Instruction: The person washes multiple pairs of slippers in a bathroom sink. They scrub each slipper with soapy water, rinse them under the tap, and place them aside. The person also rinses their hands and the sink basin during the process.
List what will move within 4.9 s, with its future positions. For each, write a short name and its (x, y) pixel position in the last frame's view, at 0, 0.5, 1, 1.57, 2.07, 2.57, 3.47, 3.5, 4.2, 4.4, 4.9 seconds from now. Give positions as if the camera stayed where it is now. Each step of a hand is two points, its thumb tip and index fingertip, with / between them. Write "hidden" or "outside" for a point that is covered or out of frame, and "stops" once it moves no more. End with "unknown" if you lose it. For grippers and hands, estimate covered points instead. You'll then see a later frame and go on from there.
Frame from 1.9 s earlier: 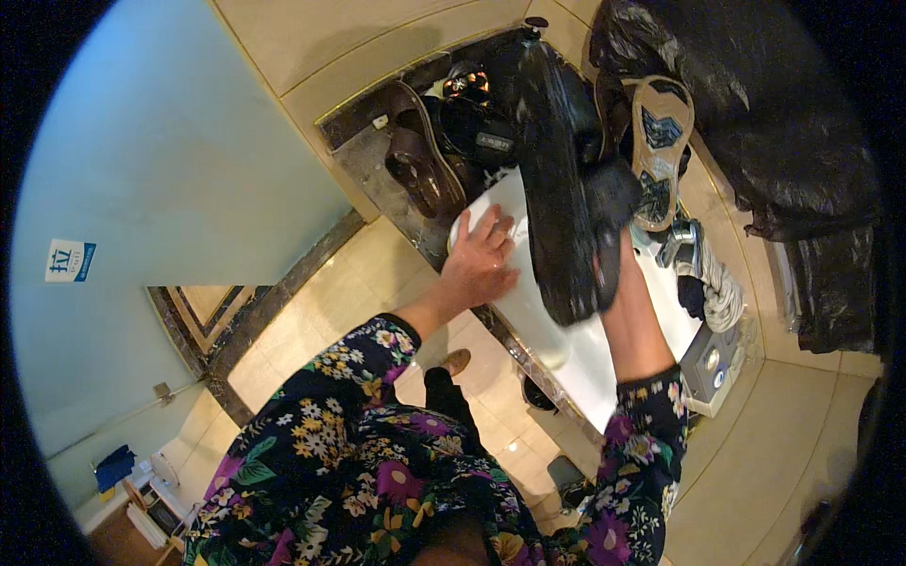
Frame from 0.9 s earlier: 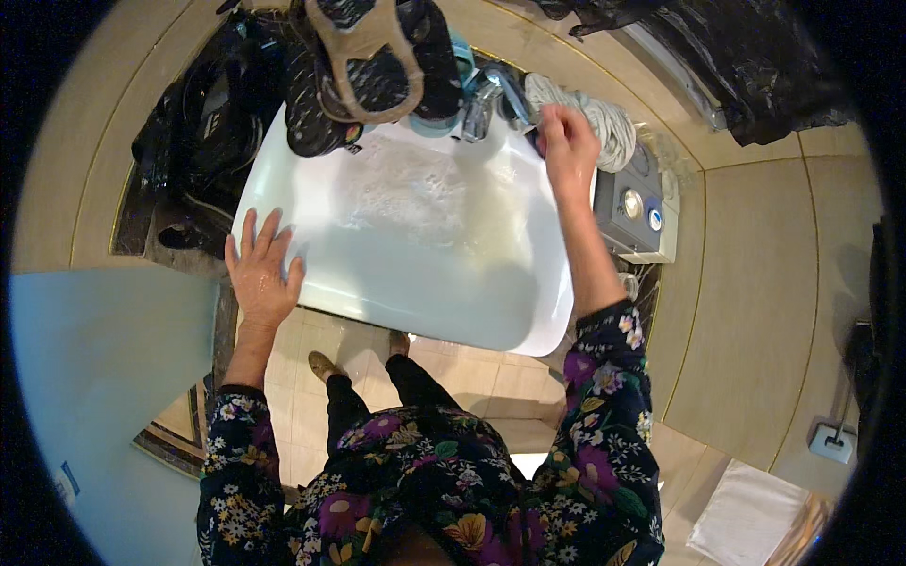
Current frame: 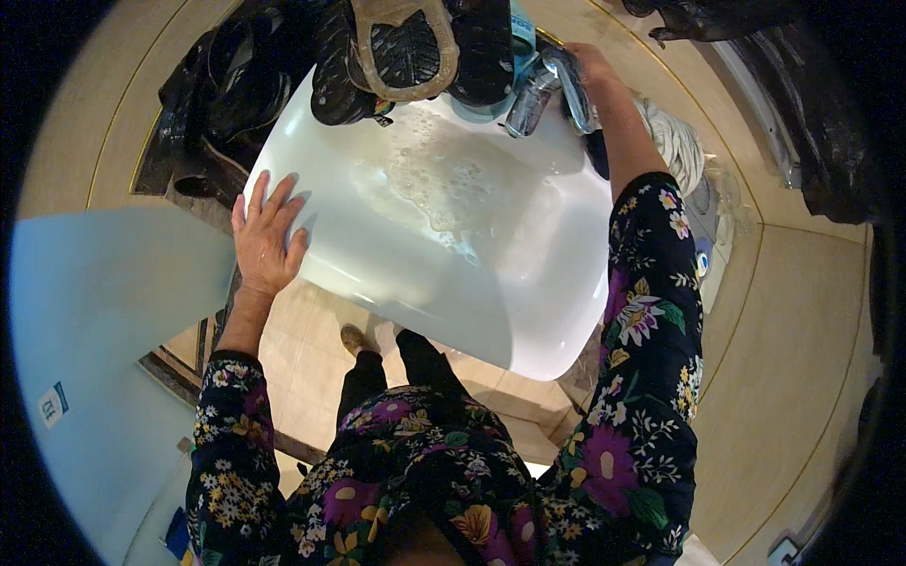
white and metal drain stopper: hidden hidden hidden hidden hidden hidden (485, 142) (485, 142) (484, 183) (490, 178) (452, 179)
left hand: (300, 230)/(298, 200) (294, 234)/(293, 204) (299, 230)/(299, 201) (294, 227)/(295, 197) (356, 168)/(347, 142) (441, 179)/(453, 166) (465, 179)/(467, 164) (464, 176)/(466, 162) (464, 165)/(451, 178) (473, 156)/(462, 162) (423, 156)/(418, 159)
right hand: (557, 51)/(549, 55) (548, 64)/(541, 49) (546, 51)/(538, 56) (538, 49)/(533, 49) (535, 50)/(529, 47) (535, 50)/(528, 49) (534, 42)/(522, 41) (532, 40)/(520, 40) (571, 104)/(589, 72) (560, 128)/(573, 81) (561, 157)/(577, 119)

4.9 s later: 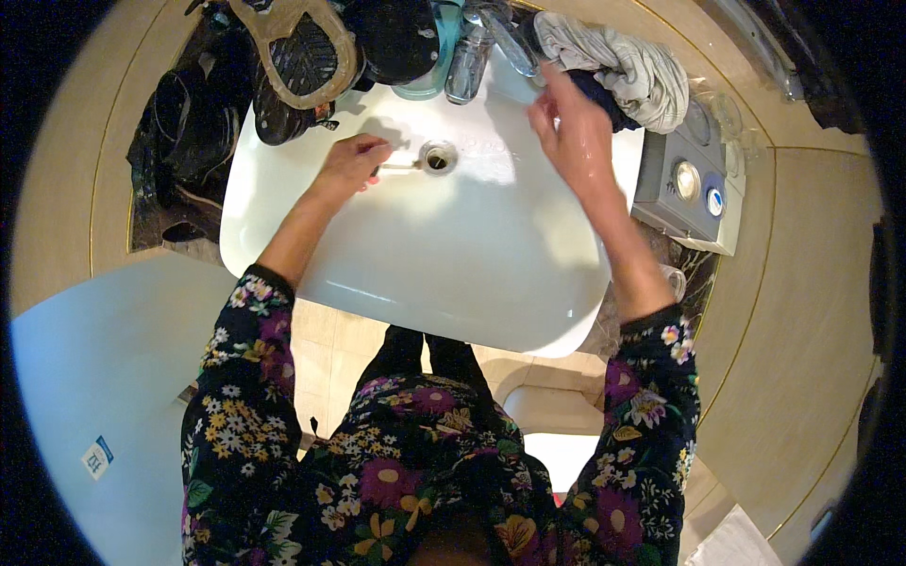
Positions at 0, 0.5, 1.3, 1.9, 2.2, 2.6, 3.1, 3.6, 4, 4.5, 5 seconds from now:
white and metal drain stopper: (398, 166) (391, 160) (418, 149) (445, 155) (459, 159) (478, 164) (478, 164) (478, 164) (478, 164) (405, 162) (428, 130)
chrome faucet lever: (514, 45) (513, 42) (509, 18) stops
left hand: (391, 148)/(390, 152) (386, 146)/(385, 152) (417, 124)/(426, 132) (428, 127)/(444, 140) (456, 137)/(463, 147) (435, 126)/(451, 139) (421, 118)/(442, 128) (438, 128)/(469, 137) (502, 199)/(499, 220) (403, 166)/(393, 172) (287, 224)/(278, 178)
right hand: (531, 115)/(535, 71) (527, 45)/(522, 23) (450, 107)/(433, 106) (423, 123)/(432, 132) (448, 171)/(457, 173) (406, 157)/(409, 154) (385, 162)/(382, 161) (410, 106)/(410, 112) (442, 144)/(448, 135) (421, 164)/(424, 159) (424, 133)/(438, 116)

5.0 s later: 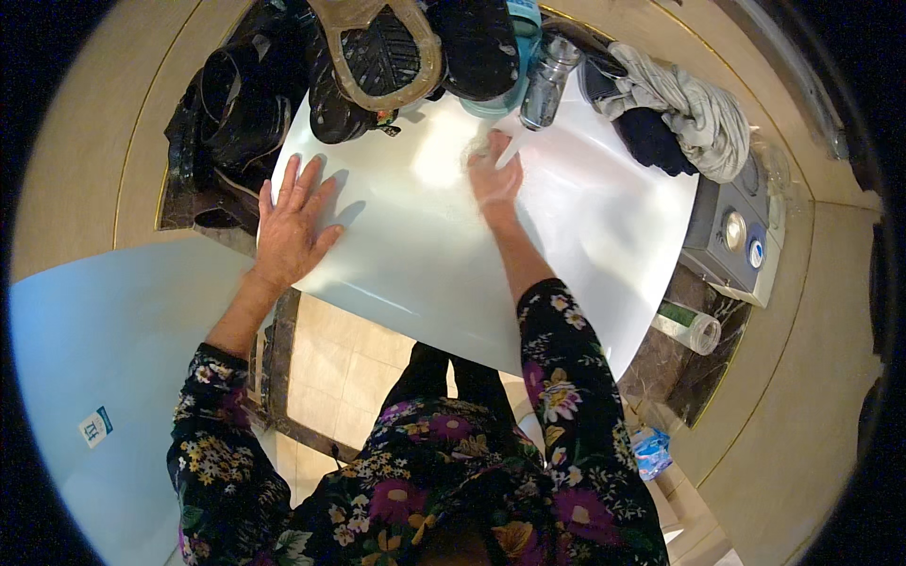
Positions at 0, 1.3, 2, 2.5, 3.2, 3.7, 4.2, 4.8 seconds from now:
white and metal drain stopper: (488, 150) hidden (366, 252) (471, 171) (569, 127) (564, 88) stops
chrome faucet lever: (592, 50) (592, 50) (592, 50) (592, 50) (592, 50) (592, 50) (592, 50) (557, 42)
left hand: (333, 228)/(328, 180) (321, 216)/(318, 183) (312, 201)/(307, 174) (310, 203)/(311, 181) (309, 206)/(312, 184) (313, 207)/(313, 186) (307, 207)/(310, 188) (301, 211)/(307, 189)
right hand: (477, 151)/(492, 136) (435, 151)/(426, 142) (380, 263)/(366, 233) (450, 154)/(455, 136) (560, 98)/(579, 100) (577, 109)/(570, 109) (674, 105)/(674, 97) (557, 62)/(571, 26)

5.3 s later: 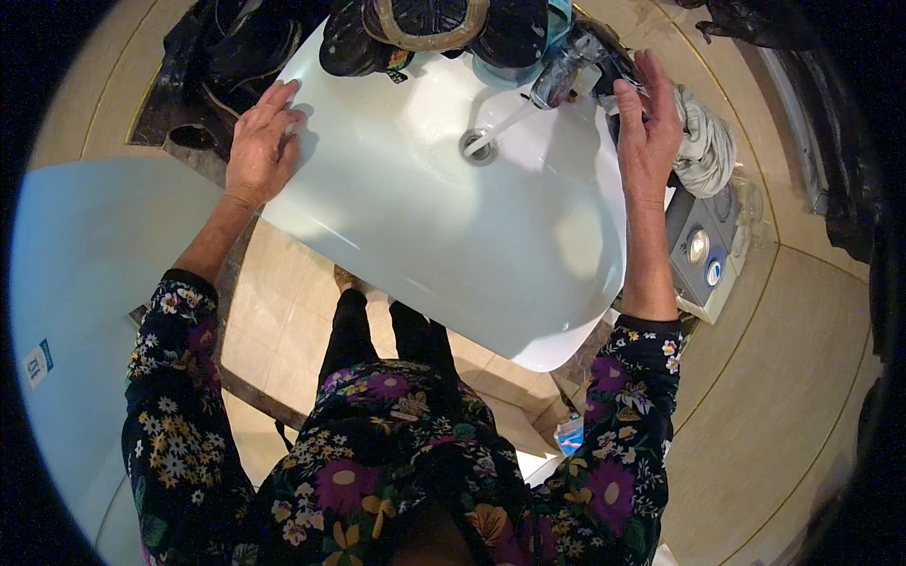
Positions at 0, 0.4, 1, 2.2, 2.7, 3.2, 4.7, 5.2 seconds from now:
black slipper with tan sole: (425, 14) (425, 14) (425, 14) outside (508, 146) (468, 129) (487, 181) (465, 183)
light grey striped cloth: (702, 144) (702, 144) (709, 139) (674, 139) stops
left hand: (284, 139)/(297, 115) (287, 140)/(298, 116) (291, 145)/(301, 122) (308, 147)/(314, 123) (311, 150)/(318, 124) (308, 151)/(314, 126) (325, 172)/(328, 140) (377, 167)/(393, 97)
right hand: (618, 81)/(642, 59) (679, 139)/(725, 118) (727, 173)/(745, 165) outside (562, 260)/(569, 162) (486, 188)/(497, 134) (510, 236)/(511, 190) (507, 203)/(484, 191)

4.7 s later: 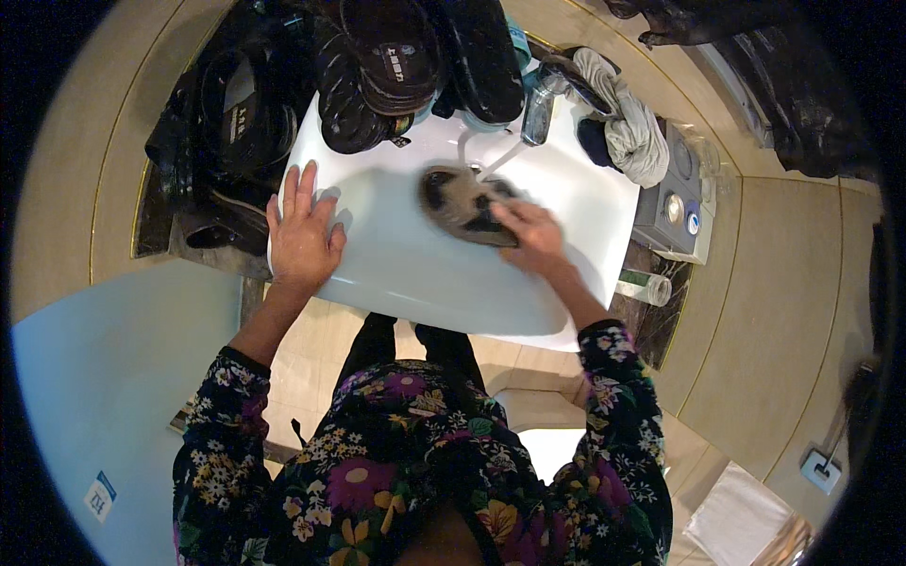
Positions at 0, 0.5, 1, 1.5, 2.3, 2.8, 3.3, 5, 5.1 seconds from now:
black slipper with tan sole: (474, 207) (448, 213) (452, 203) (436, 208) (418, 219) (422, 225) (421, 216) (427, 218) (417, 212)
left hand: (332, 230)/(329, 203) (374, 219)/(374, 157) (432, 188)/(418, 171) (420, 174)/(404, 182) (404, 175)/(412, 152) (407, 180)/(415, 161) (407, 175)/(416, 154) (397, 178)/(404, 159) (398, 175)/(400, 161)
right hand: (506, 251)/(496, 210) (490, 225)/(470, 217) (499, 233)/(512, 205) (458, 233)/(452, 225) (412, 226)/(406, 209) (453, 240)/(441, 229) (417, 221)/(413, 204) (435, 215)/(435, 204) (439, 208)/(436, 199)

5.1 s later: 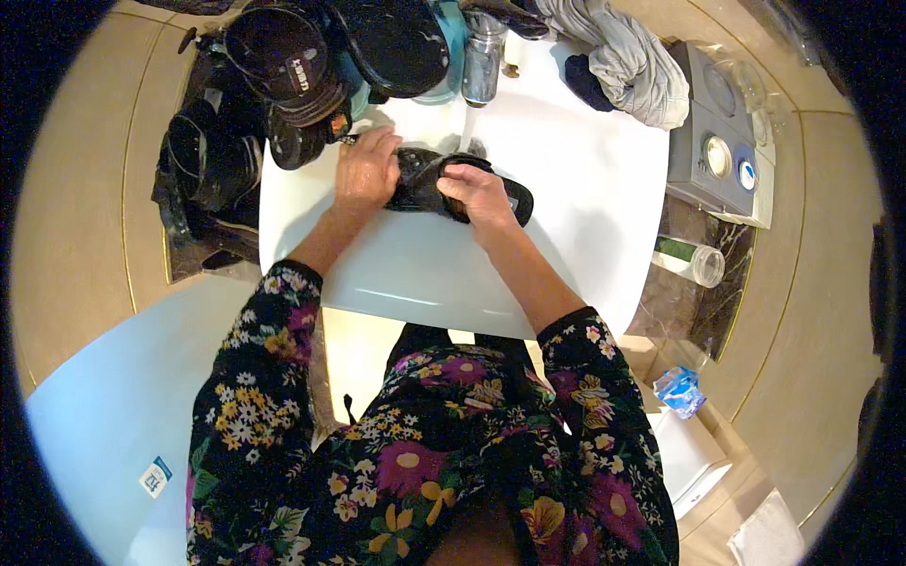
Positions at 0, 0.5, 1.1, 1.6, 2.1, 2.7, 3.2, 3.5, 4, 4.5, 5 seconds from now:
black slipper with tan sole: (439, 184) (452, 187) (464, 182) (453, 192) (456, 192) (446, 198) (447, 197) (450, 196) (470, 192) (468, 176) (469, 179)
left hand: (397, 155)/(397, 141) (458, 166)/(443, 169) (437, 155)/(435, 152) (467, 161)/(455, 155) (462, 150)/(456, 151) (455, 160)/(462, 153) (468, 148)/(460, 154) (472, 163)/(465, 168) (475, 178)/(487, 156) (462, 154)/(444, 147) (466, 160)/(451, 157)
right hand: (439, 180)/(440, 171) (459, 175)/(457, 171) (470, 174)/(466, 171) (470, 156)/(468, 178) (451, 214)/(449, 211) (463, 203)/(478, 190) (456, 193)/(468, 190) (476, 216)/(486, 199) (514, 196)/(518, 178) (518, 162)/(519, 159) (517, 167)/(524, 156)

